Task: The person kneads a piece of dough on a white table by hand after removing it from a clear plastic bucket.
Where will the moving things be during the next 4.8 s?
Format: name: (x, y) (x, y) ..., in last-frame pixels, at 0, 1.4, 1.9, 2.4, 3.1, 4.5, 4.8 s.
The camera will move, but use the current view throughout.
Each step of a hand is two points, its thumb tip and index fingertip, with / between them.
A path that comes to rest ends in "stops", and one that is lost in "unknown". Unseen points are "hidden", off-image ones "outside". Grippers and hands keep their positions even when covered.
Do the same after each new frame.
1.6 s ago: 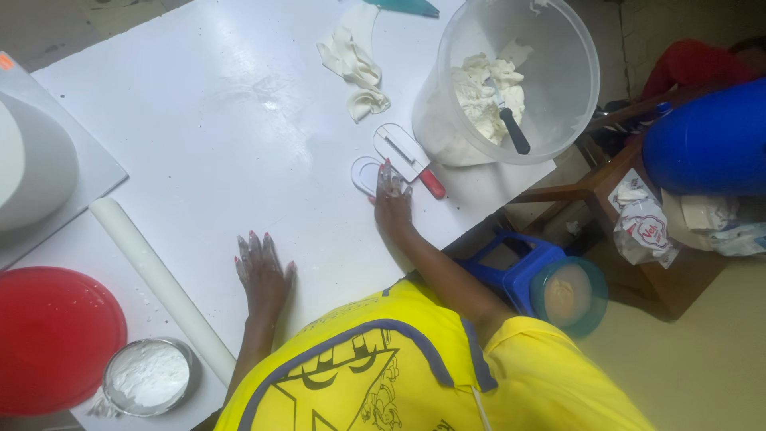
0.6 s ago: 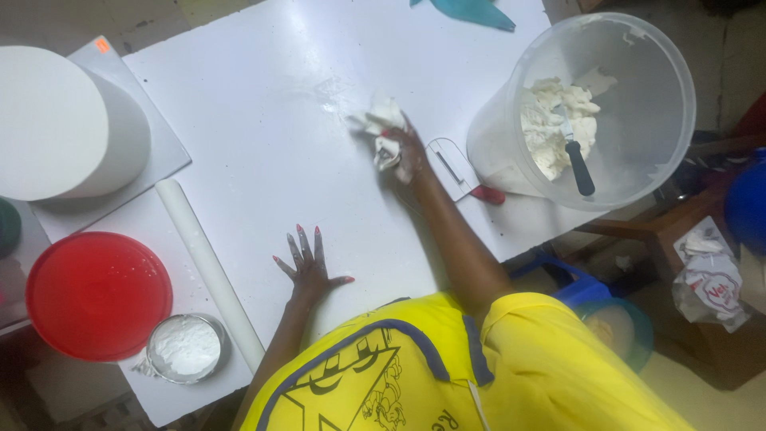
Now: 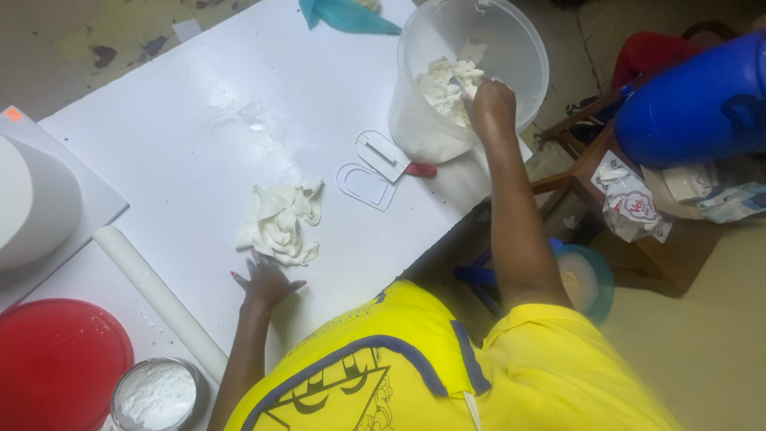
black-handled spatula: (467, 93) (473, 60) (451, 41) (455, 63) hidden (448, 122) (448, 122)
left hand: (309, 280)/(276, 266) (417, 103)/(392, 81) (417, 104)/(394, 67) (419, 102)/(399, 64) (414, 92)/(395, 55) (418, 100)/(404, 66) (414, 100)/(395, 64)
right hand: (459, 96)/(478, 90) (499, 61)/(498, 69) (473, 34)/(481, 46) (468, 58)/(475, 69) (460, 79)/(463, 88) (460, 131)/(458, 120) (446, 127)/(447, 119)

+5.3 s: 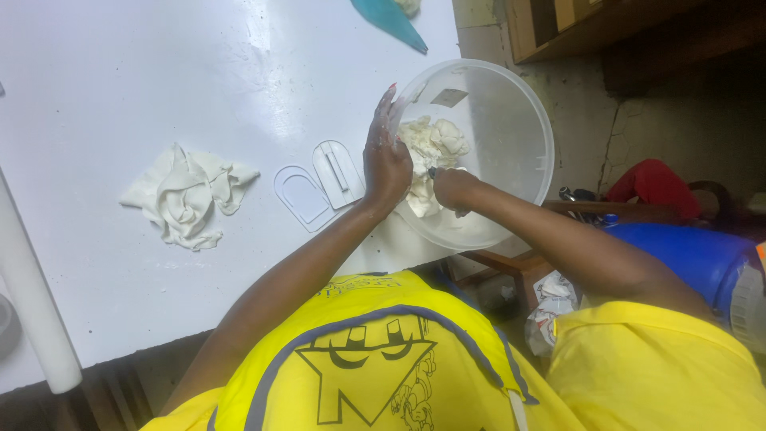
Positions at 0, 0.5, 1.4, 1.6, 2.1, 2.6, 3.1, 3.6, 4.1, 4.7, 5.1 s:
white dough piece: (188, 194) (188, 194) (188, 194) (188, 194) (188, 194) (188, 194) (188, 194) (210, 185) (203, 187) stops
clear plastic bucket: (467, 156) (473, 159) (469, 150) (468, 151) (467, 152) (480, 142) (474, 155) stops
black-handled spatula: (433, 174) (435, 175) (437, 182) (443, 184) (461, 157) stops
cream-white dough lump: (429, 162) (429, 162) (429, 162) (429, 162) (423, 168) (439, 149) (428, 139) (422, 164) (426, 162) (435, 164) (436, 160)
left hand: (393, 144)/(392, 92) (398, 146)/(397, 99) (390, 144)/(397, 91) (391, 142)/(394, 94) (393, 141)/(389, 91) (411, 132)/(407, 78) (414, 231)/(444, 147) (255, 225)/(212, 163) stops
right hand: (454, 215)/(445, 184) (425, 183)/(444, 186) (434, 193)/(451, 193) (451, 204)/(461, 201) (410, 215)/(399, 191) (413, 192)/(400, 177) (430, 178)/(432, 85) (390, 173)/(386, 166) (394, 177)/(398, 178) (414, 184)/(410, 181) (406, 164)/(408, 111)

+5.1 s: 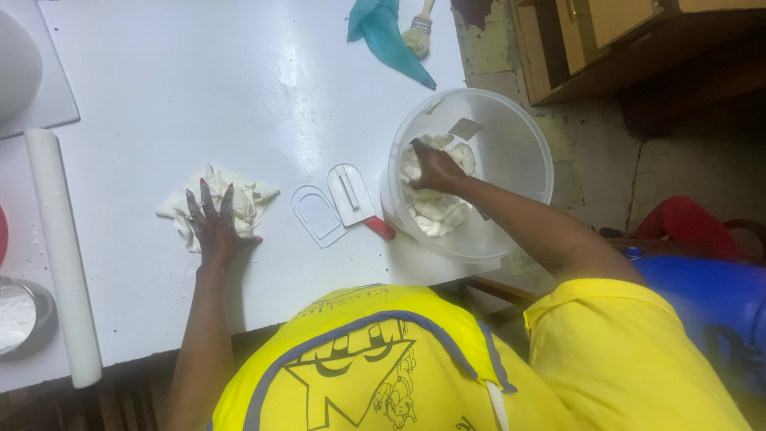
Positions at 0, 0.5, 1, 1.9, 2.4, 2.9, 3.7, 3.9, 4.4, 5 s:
white dough piece: (219, 206) (218, 206) (200, 224) (213, 210) (215, 204) (210, 210) (187, 222) (193, 211) (189, 197) (192, 198)
cream-white dough lump: (436, 187) (436, 191) (403, 195) (429, 193) (450, 196) (437, 185) hidden hidden hidden hidden
left hand: (262, 240)/(232, 187) (259, 239)/(232, 186) (257, 211)/(226, 184) (234, 188)/(230, 190) (235, 189)/(230, 189) (223, 188)/(222, 187) (204, 227)/(156, 197) (228, 218)/(183, 175) (198, 185)/(189, 182) (184, 175)/(183, 152)
right hand: (407, 190)/(410, 142) (424, 188)/(432, 138) (378, 216)/(402, 139) (436, 177)/(431, 167) (439, 190)/(442, 188) (433, 173)/(445, 174) (200, 194)/(194, 181) (208, 180)/(205, 166) (193, 173)/(206, 179) (191, 123)/(209, 129)

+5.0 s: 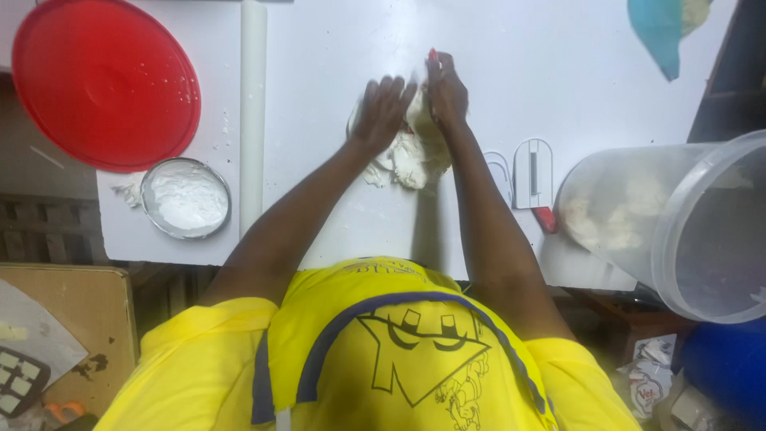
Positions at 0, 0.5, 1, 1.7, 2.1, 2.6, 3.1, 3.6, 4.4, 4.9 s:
white dough piece: (405, 141) (413, 177) (412, 143) (422, 156) (422, 119) (433, 135) (392, 150) (422, 138) (421, 167) (418, 161)
white fondant smoother with handle: (533, 172) (533, 172) (533, 172) (551, 169) (555, 159) stops
flat white arch-shaped smoother: (498, 177) (498, 177) (498, 177) (513, 172) (519, 160) stops
small white dough scrap: hidden hidden hidden hidden hidden (513, 94) (429, 142) (478, 104) hidden hidden
left hand: (387, 106)/(409, 83) (401, 193)/(418, 153) (421, 147)/(427, 71) (451, 202)/(463, 159) (451, 131)/(453, 91) (441, 156)/(412, 105) (404, 167)/(370, 144) (429, 167)/(404, 130) (412, 205)/(420, 170) (395, 185)/(383, 131)
right hand: (435, 52)/(430, 58) (411, 174)/(415, 169) (418, 92)/(423, 111) (501, 187)/(524, 166) (453, 164)/(490, 145) (480, 122)/(484, 118) (421, 136)/(426, 129) (463, 99)/(471, 87) (439, 159)/(437, 136) (402, 129)/(394, 113)

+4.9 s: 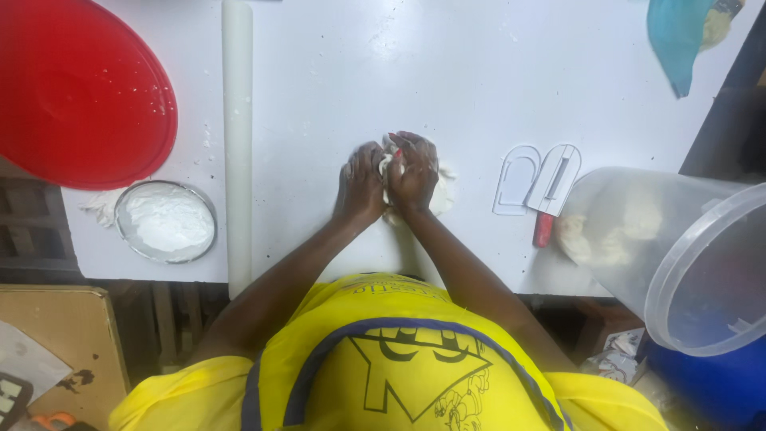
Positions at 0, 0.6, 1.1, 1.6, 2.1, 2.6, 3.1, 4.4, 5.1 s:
white dough piece: (413, 186) (423, 188) (419, 204) (429, 160) (424, 212) (432, 148) (423, 191) (378, 186) (380, 234)
left hand: (388, 203)/(376, 149) (402, 165)/(422, 154) (406, 208)/(412, 195) (423, 139)/(428, 107) (426, 225)/(426, 215) (451, 122)/(448, 113) (411, 227)/(414, 188) (372, 174)/(368, 145) (374, 242)/(376, 164)
right hand: (398, 156)/(390, 137) (436, 107)/(439, 138) (416, 197)/(414, 185) (444, 97)/(439, 119) (410, 228)/(427, 207) (435, 138)/(446, 135) (417, 234)/(417, 210) (411, 212)/(435, 177) (470, 150)/(439, 135)

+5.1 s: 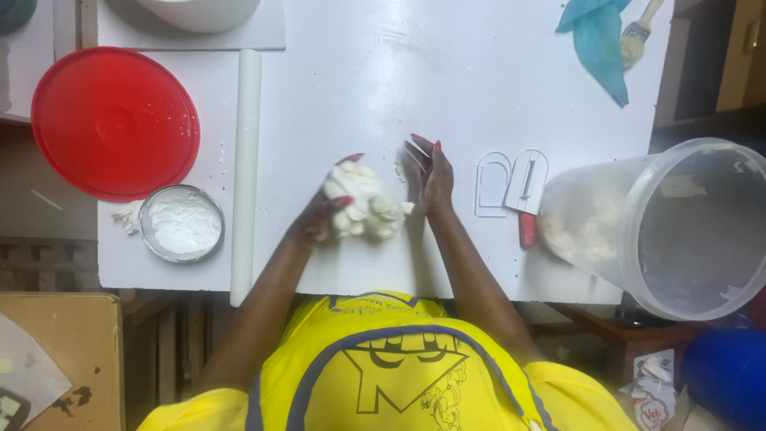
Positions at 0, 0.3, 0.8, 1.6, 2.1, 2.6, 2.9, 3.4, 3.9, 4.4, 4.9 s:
white dough piece: (364, 202) (411, 177) (398, 168) (389, 188) (403, 153) (401, 191) (392, 192) (399, 151) (394, 174) (387, 164) (393, 141)
left hand: (357, 202)/(359, 148) (424, 191)/(428, 167) (386, 128)/(388, 98) (426, 197)/(418, 183) (428, 106)/(425, 99) (407, 164)/(402, 166) (407, 187)/(403, 182) (421, 104)/(415, 110) (422, 144)/(418, 140) (415, 158)/(410, 151) (428, 110)/(416, 107)
right hand: (441, 142)/(415, 136) (417, 149)/(405, 150) (386, 127)/(388, 136) (401, 196)/(410, 173) (411, 128)/(419, 119) (394, 215)/(418, 190) (404, 209)/(415, 176) (415, 132)/(422, 115) (394, 200)/(413, 178) (415, 178)/(423, 165) (405, 147)/(425, 114)

